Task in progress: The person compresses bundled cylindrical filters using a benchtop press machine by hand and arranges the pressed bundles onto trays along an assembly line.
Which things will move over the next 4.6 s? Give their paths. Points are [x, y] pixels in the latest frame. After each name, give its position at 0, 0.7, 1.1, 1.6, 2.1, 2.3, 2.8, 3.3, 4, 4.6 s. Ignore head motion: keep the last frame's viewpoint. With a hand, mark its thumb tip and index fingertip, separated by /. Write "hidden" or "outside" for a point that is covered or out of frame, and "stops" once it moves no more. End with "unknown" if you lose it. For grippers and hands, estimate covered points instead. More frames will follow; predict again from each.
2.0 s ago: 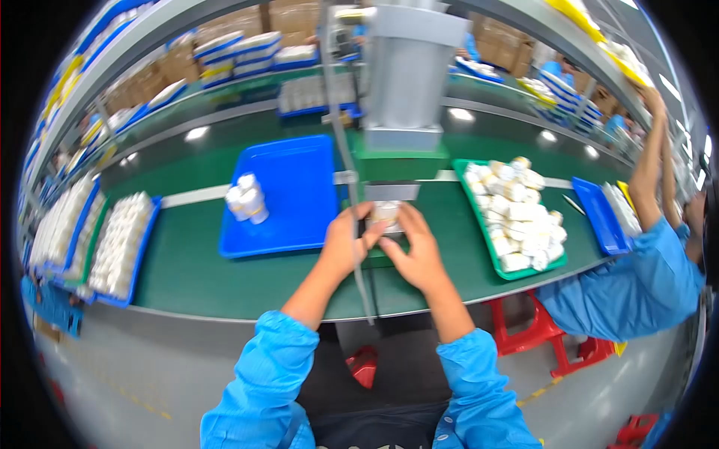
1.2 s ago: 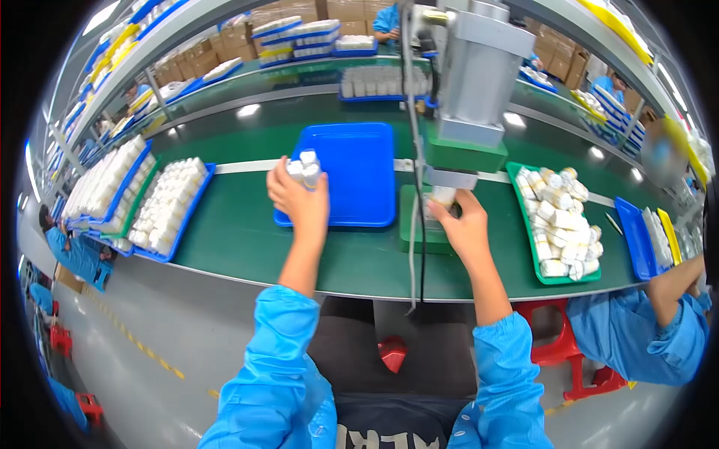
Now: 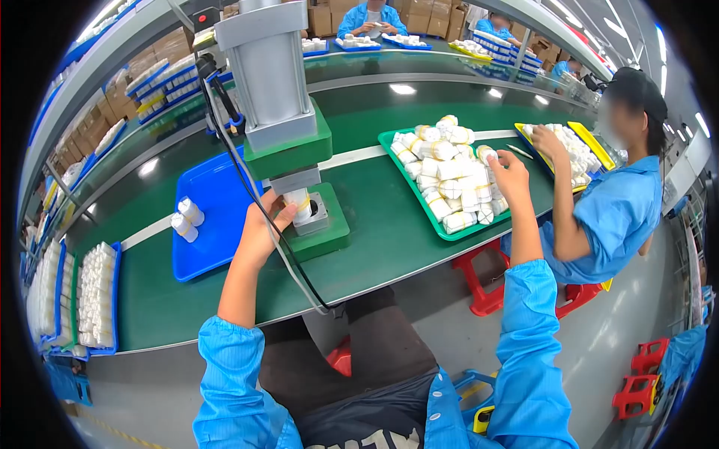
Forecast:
left hand: [296, 203]/[295, 185] [296, 201]/[296, 179] [309, 207]/[302, 187] [313, 208]/[306, 199] [314, 211]/[306, 195] [313, 211]/[306, 197] [312, 212]/[306, 198] [312, 213]/[305, 196] [311, 213]/[306, 197] [198, 217]/[156, 213]
right hand: [489, 158]/[499, 153] [483, 149]/[489, 147] [492, 146]/[496, 145] [392, 182]/[397, 168] [305, 236]/[312, 194] [305, 234]/[312, 194] [308, 234]/[316, 195] [310, 234]/[318, 198] [320, 220]/[318, 199] [296, 206]/[303, 189]

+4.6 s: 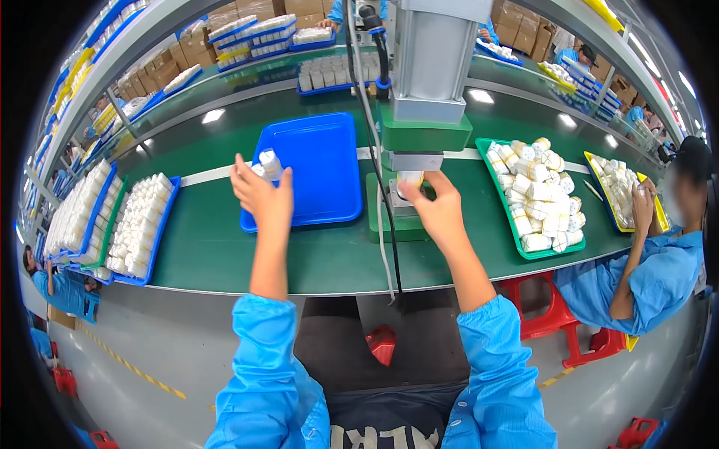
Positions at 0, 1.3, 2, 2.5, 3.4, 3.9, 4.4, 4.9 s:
white filter bundle with yellow band: [410, 182] [538, 256] [506, 262] [530, 162] hidden hidden hidden [477, 128]
white filter bundle with yellow band: [258, 174] [411, 181] [410, 183] [409, 192] [410, 191] [410, 190] [410, 190] [407, 195]
left hand: [285, 171]/[238, 155] [414, 184]/[407, 168] [418, 193]/[408, 180] [415, 195]/[410, 181] [415, 198]/[407, 183] unknown
right hand: [402, 186]/[409, 171] [569, 266]/[506, 225] [537, 265]/[478, 231] [525, 170]/[535, 154] [486, 143]/[486, 131] [488, 135]/[489, 128] [472, 141]/[482, 133] [467, 137]/[477, 121]

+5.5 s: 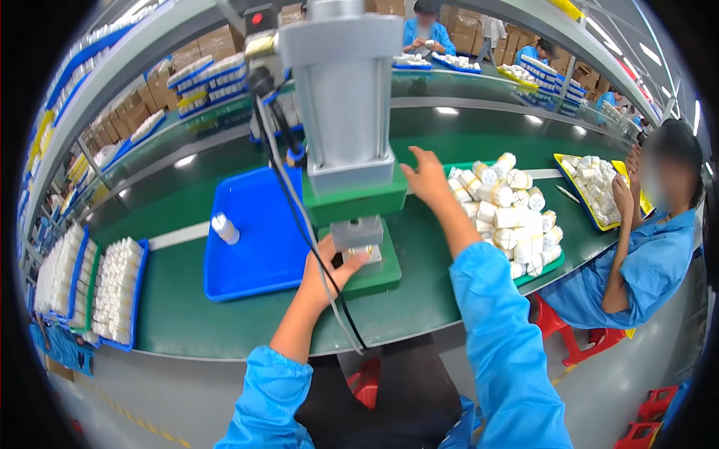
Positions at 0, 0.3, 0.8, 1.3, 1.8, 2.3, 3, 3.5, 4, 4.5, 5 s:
white filter bundle with yellow band: [384, 147] [364, 144] [402, 131] [469, 154] [446, 167] [444, 161] [532, 147] [544, 196] [536, 195] hidden hidden
white filter bundle with yellow band: [358, 253] [356, 253] [352, 253] [358, 250] [357, 251] [359, 252] [357, 250] [356, 248] [360, 249] [360, 241] [376, 231]
left hand: [364, 258]/[360, 238] [363, 262]/[355, 248] [364, 255]/[357, 242] [367, 254]/[360, 234] [366, 257]/[357, 237] [364, 257]/[358, 237] [362, 256]/[358, 235] [361, 255]/[356, 235] [363, 256]/[358, 235] [309, 247]/[291, 215] [236, 219]/[220, 208]
right hand: [401, 166]/[411, 147] [353, 160]/[354, 139] [396, 134]/[411, 112] [467, 159]/[464, 142] [448, 177]/[442, 158] [442, 171]/[440, 152] [515, 145]/[541, 127] [537, 191]/[550, 175] [537, 204]/[548, 185] [360, 254]/[370, 222] [371, 231]/[370, 213]

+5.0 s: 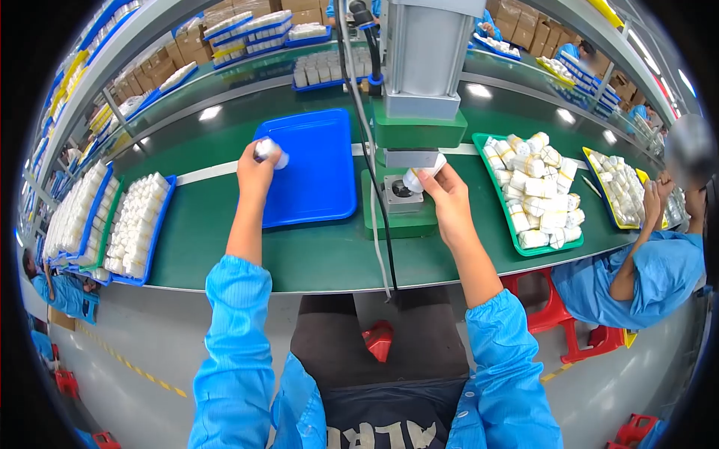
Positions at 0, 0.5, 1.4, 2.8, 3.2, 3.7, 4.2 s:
white filter bundle with yellow band: [424, 173] [472, 212] [491, 250] [578, 211] [581, 181] [564, 189] [564, 189]
white filter bundle with yellow band: [271, 154] [399, 177] [406, 179] hidden [397, 193] [403, 187] [406, 182]
left hand: [277, 155]/[262, 143] [403, 178]/[401, 162] [416, 189]/[403, 175] [406, 198]/[399, 189] [409, 196]/[398, 184] stops
right hand: [420, 170]/[418, 157] [487, 211]/[466, 190] [501, 253]/[485, 225] [576, 218]/[581, 205] [571, 189]/[586, 178] [569, 195]/[583, 180] [431, 209]/[441, 181]

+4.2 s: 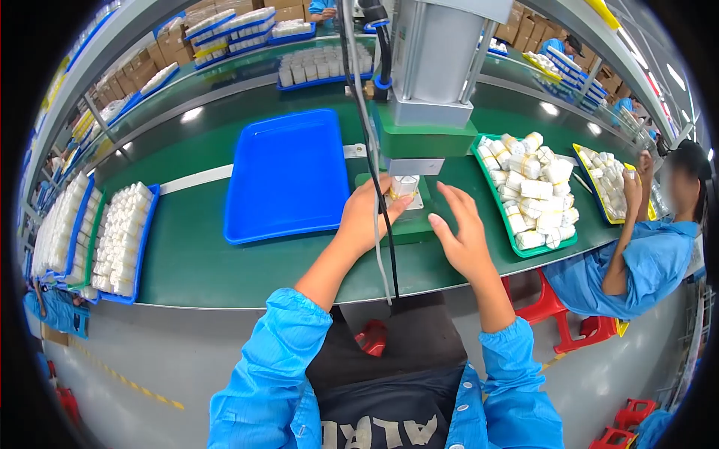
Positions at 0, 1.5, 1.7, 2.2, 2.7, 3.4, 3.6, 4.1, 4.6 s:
white filter bundle with yellow band: [404, 187] [403, 200] [404, 200] [405, 191] [485, 233] [489, 266] [534, 215] [562, 132] [532, 136]
left hand: [407, 199]/[394, 185] [385, 192]/[395, 184] [384, 192]/[394, 186] [386, 190]/[393, 187] [387, 182]/[393, 174] [390, 183]/[396, 174] [389, 183]/[394, 176] [389, 184]/[394, 182] [387, 189]/[388, 187]
right hand: [433, 216]/[441, 187] [399, 208]/[405, 183] [399, 209]/[405, 183] [400, 200]/[407, 174] [502, 238]/[463, 222] [467, 291]/[506, 249] [519, 233]/[547, 214] [560, 143]/[568, 130] [537, 147]/[536, 130]

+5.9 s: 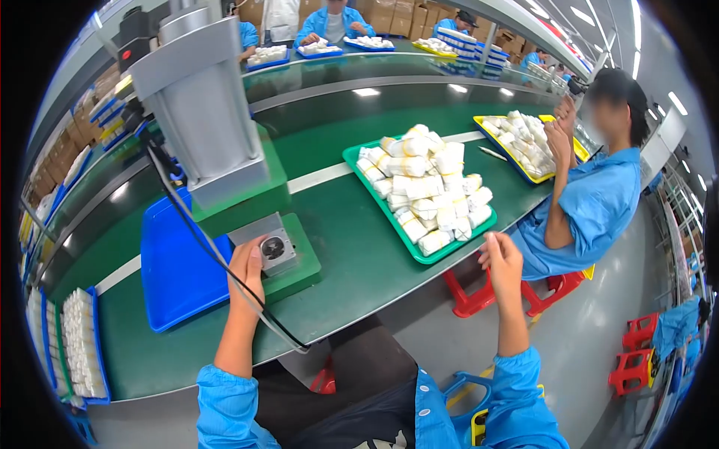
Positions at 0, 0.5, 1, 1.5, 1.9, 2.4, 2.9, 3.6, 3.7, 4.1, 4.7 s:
green tray piled with filter bundles: [421, 193] [425, 196] [427, 182] [432, 172] [433, 164] [433, 164] [185, 304] stops
blue plastic tray: [182, 263] [182, 263] [182, 263] [182, 263] [182, 263] [180, 261] [133, 318] [390, 258] [425, 256] [398, 280] [367, 228]
left hand: [254, 246]/[264, 237] [251, 245]/[261, 234] [248, 248]/[260, 238] [234, 269]/[231, 250] [117, 336]/[91, 330] [140, 311]/[142, 316] [148, 400]/[142, 398] [155, 417]/[160, 411] [126, 414]/[124, 410] [104, 394]/[106, 393] [124, 394]/[125, 400]
right hand: [488, 235]/[484, 236] [475, 226]/[469, 230] [474, 212]/[468, 215] [477, 200]/[472, 202] [484, 197]/[478, 194] [488, 198]/[496, 198] [378, 330]/[375, 318] [391, 352]/[376, 341] [414, 344]/[404, 333] [447, 329]/[428, 331] [425, 300]/[459, 276]

